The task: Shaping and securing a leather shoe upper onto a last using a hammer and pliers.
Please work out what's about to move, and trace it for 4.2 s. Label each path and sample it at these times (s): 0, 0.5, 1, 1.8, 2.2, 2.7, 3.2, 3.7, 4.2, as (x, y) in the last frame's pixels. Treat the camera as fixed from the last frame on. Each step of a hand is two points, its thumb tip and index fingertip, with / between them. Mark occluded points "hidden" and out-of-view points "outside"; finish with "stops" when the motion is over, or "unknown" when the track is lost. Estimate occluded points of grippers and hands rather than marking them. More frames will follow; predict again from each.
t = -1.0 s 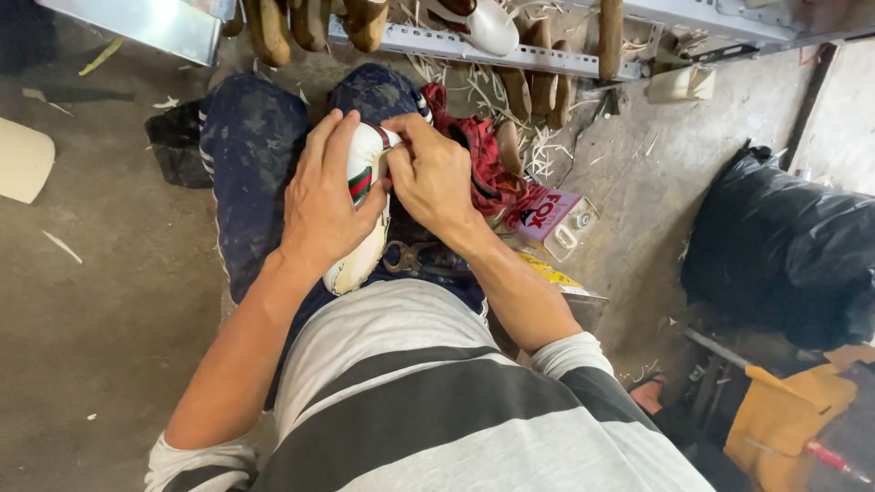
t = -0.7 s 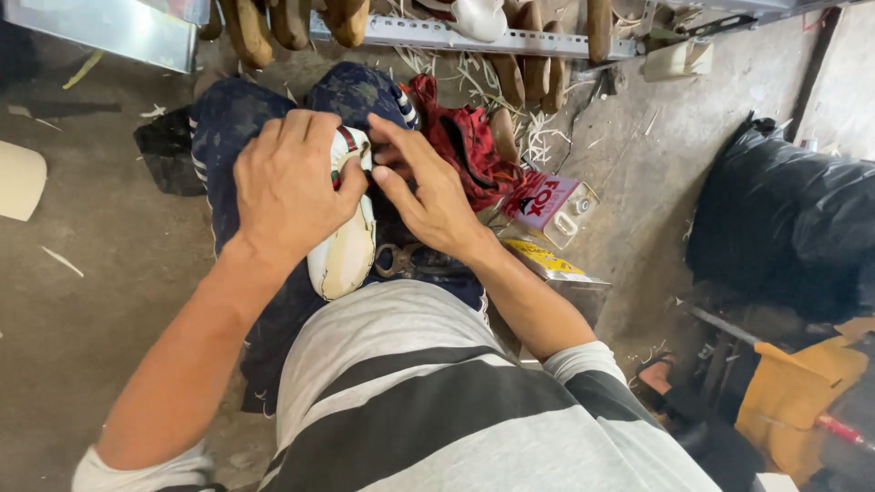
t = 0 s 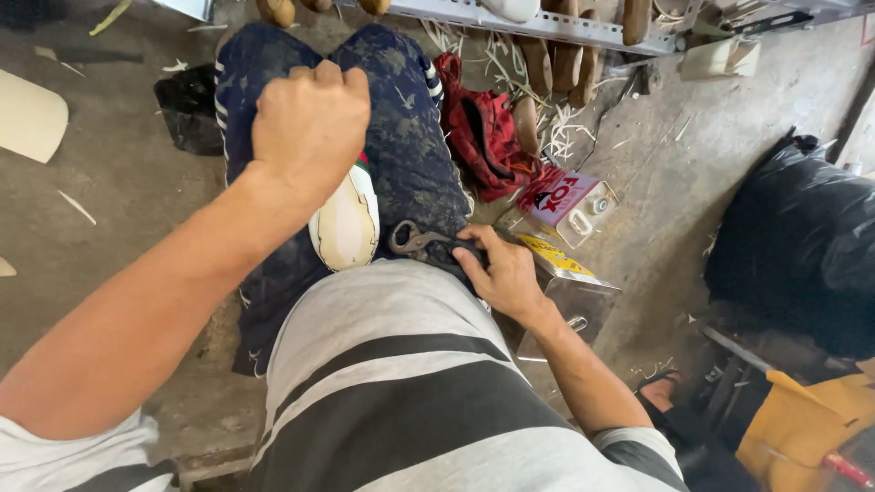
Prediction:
white leather shoe with red-green stripes on a last: (342, 191) (328, 192) (245, 162) (294, 164) (269, 184) (236, 171) (254, 167) (250, 159) (254, 158)
dark metal lasting pliers: (433, 245) (489, 221) (295, 192) (382, 181) (351, 232) (315, 202) (350, 190) (340, 210) (331, 196)
left hand: (329, 109)/(337, 108) (332, 178)/(314, 121) (173, 170)/(199, 112) (295, 191)/(313, 143) (249, 213)/(277, 152) (196, 190)/(221, 127) (227, 191)/(264, 142) (228, 162)/(256, 127) (224, 164)/(244, 129)
right hand: (459, 251)/(466, 240) (475, 235)/(454, 221) (320, 223)/(307, 213) (462, 167)/(433, 147) (397, 245)/(401, 242) (349, 222)/(324, 185) (439, 201)/(382, 157) (385, 226)/(367, 194) (360, 212)/(335, 181)

